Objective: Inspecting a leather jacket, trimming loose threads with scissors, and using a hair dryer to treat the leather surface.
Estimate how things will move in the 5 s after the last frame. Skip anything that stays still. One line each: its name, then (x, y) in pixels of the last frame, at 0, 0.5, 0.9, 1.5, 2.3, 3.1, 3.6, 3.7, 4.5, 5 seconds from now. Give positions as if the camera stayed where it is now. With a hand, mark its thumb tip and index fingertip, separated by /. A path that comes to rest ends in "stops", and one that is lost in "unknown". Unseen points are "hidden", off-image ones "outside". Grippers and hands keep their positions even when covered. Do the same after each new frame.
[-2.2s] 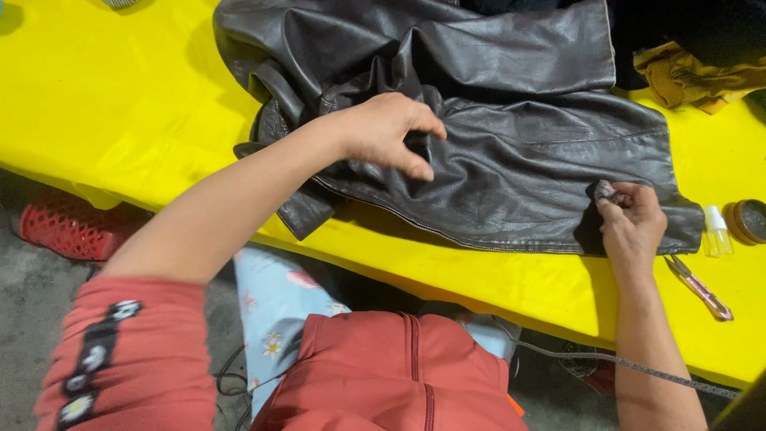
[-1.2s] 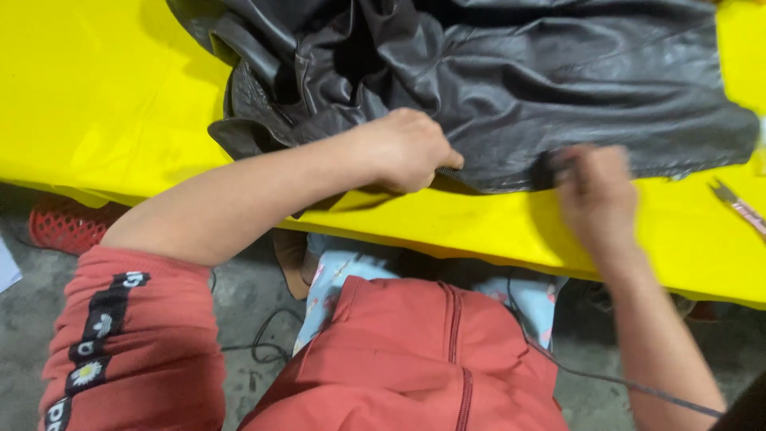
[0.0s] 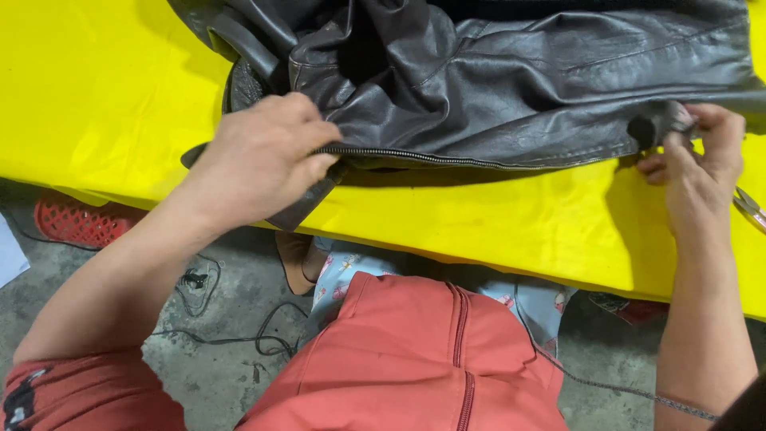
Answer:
dark brown leather jacket: (425, 60) (425, 18) (416, 13) (399, 25) (386, 28) (391, 34) stops
small grey cloth wad: (676, 120) (705, 116) (662, 76) (599, 19) (403, 129) (434, 140) (456, 147) (463, 154) (367, 169) (364, 177)
left hand: (335, 159)/(343, 134) (311, 115)/(311, 139) (292, 198)/(274, 190) (321, 213)/(324, 204) (322, 203)/(350, 204) (318, 207)/(357, 192) (323, 176)/(363, 150) (323, 156)/(364, 131) (353, 164)/(374, 152) (342, 168)/(358, 165)
right hand: (673, 135)/(687, 115) (698, 126)/(715, 120) unknown

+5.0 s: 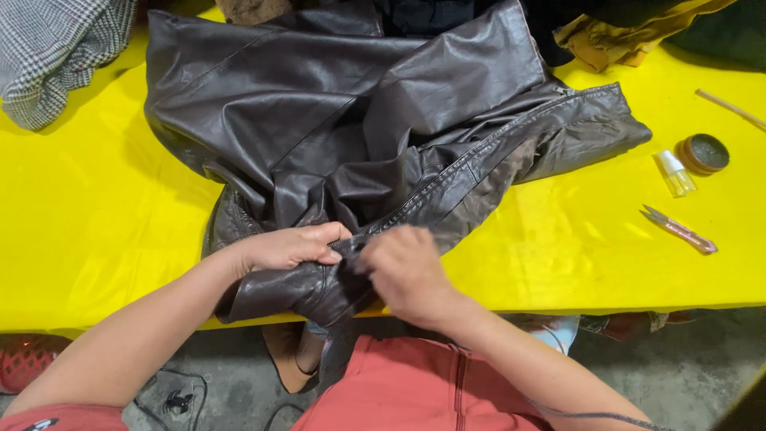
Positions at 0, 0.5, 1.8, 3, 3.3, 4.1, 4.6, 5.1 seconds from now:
small grey cloth wad: (357, 260) (478, 183) (500, 168) hidden hidden (589, 132) (594, 133) (583, 176)
left hand: (339, 257)/(351, 252) (340, 295)/(363, 232) (422, 237)/(434, 207) (411, 246)/(434, 204) (409, 246)/(430, 204) (405, 244)/(431, 216) (479, 184)/(463, 175) (474, 234)/(454, 215)
right hand: (379, 263)/(372, 252) (476, 195)/(484, 176) (491, 181)/(498, 168) (481, 181)/(481, 176) (466, 190)/(468, 182) (576, 142)/(583, 127) (585, 142)/(591, 126) (576, 188)/(580, 164)

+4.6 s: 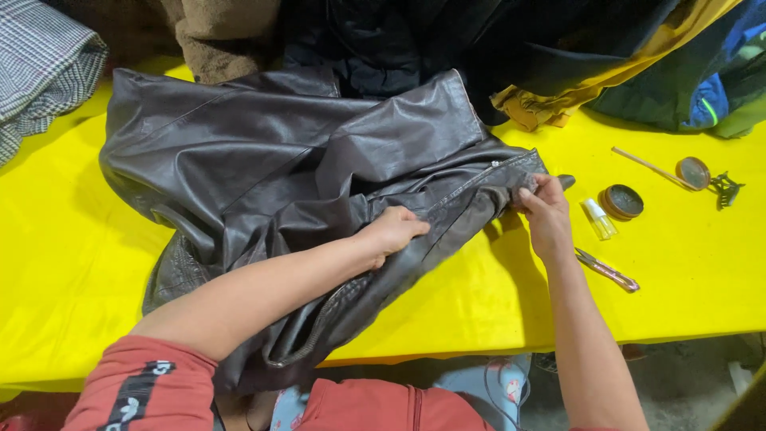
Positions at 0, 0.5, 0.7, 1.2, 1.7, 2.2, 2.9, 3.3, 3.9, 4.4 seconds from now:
small grey cloth wad: (529, 184) (524, 222) (437, 241) (484, 214) (529, 188) (536, 187) (486, 212) (522, 194) (485, 200) (432, 237)
left hand: (429, 230)/(417, 221) (424, 277)/(408, 259) (422, 271)/(407, 247) (419, 270)/(403, 244) (417, 269)/(404, 246) (412, 267)/(404, 247) (394, 281)/(397, 269) (396, 278)/(399, 261) (400, 279)/(406, 261) (404, 278)/(407, 261)
right hand: (523, 192)/(527, 178) (519, 233)/(521, 211) (449, 243)/(451, 232) (479, 230)/(477, 220) (535, 199)/(537, 191) (525, 194)/(531, 180) (496, 223)/(493, 211) (526, 203)/(527, 194) (481, 215)/(477, 202) (448, 245)/(439, 232)

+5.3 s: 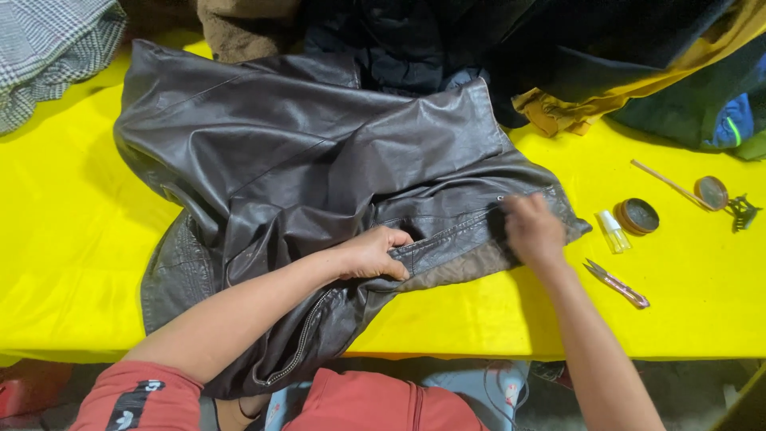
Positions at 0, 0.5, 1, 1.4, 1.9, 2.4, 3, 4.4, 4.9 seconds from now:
small grey cloth wad: (507, 206) (555, 197) (534, 212) (586, 204) (525, 203) (588, 208) (596, 188) (638, 205) (645, 211)
left hand: (410, 279)/(418, 257) (410, 276)/(420, 252) (423, 283)/(426, 275) (417, 279)/(422, 271) (406, 259)/(404, 254) (398, 244)/(395, 234) (404, 254)/(404, 237) (402, 268)/(413, 246) (415, 282)/(434, 277)
right hand: (518, 217)/(511, 200) (555, 207)/(550, 194) (529, 218)/(523, 201) (572, 219)/(575, 196) (524, 212)/(529, 197) (587, 203)/(595, 198) (591, 192)/(590, 192) (628, 200)/(633, 194) (525, 217)/(521, 193)

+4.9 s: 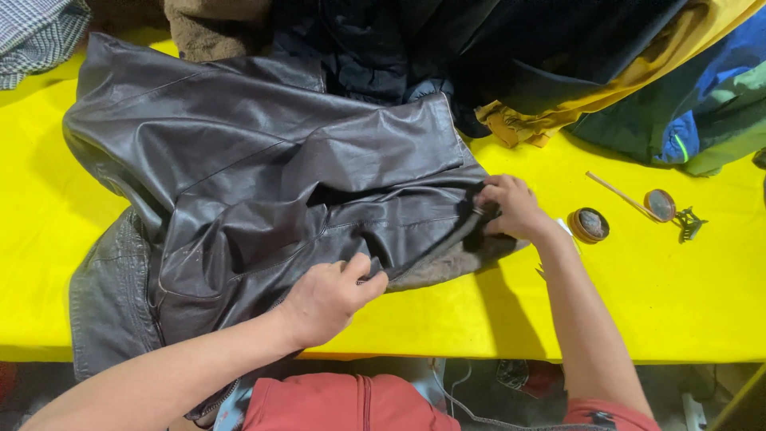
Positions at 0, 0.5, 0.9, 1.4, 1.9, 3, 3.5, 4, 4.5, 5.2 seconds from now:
left hand: (363, 285)/(382, 280) (369, 306)/(366, 307) (353, 267)/(353, 262) (374, 266)/(375, 237) (388, 247)/(382, 244) (401, 246)/(402, 230) (400, 249)/(403, 249) (402, 245)/(408, 234) (407, 238)/(412, 228) (411, 246)/(411, 230)
right hand: (482, 226)/(479, 201) (512, 269)/(498, 255) (515, 224)/(510, 216) (448, 222)/(463, 185) (432, 230)/(435, 214) (442, 219)/(451, 209) (432, 240)/(426, 239) (431, 222)/(433, 225) (420, 229)/(415, 229) (424, 239)/(418, 237)

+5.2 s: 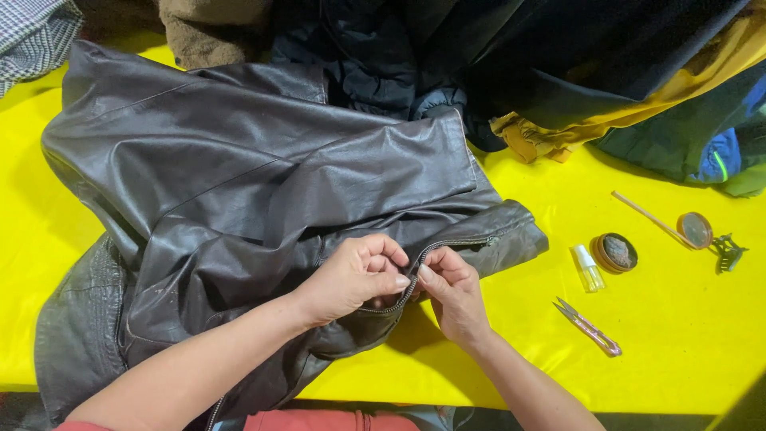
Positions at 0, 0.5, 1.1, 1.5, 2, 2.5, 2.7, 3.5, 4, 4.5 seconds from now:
left hand: (408, 285)/(409, 265) (417, 283)/(403, 277) (417, 281)/(404, 289) (415, 266)/(400, 283) (413, 269)/(392, 286) (421, 277)/(404, 292) (421, 279)/(409, 291) (421, 292)/(411, 287) (422, 313)/(422, 281) (417, 297)/(415, 273)
right hand: (424, 272)/(417, 268) (421, 277)/(415, 279) (420, 269)/(417, 272) (421, 274)/(417, 280) (410, 289)/(413, 294) (424, 258)/(421, 268) (424, 257)/(420, 271) (428, 252)/(421, 265) (426, 256)/(424, 262) (415, 266)/(424, 254)

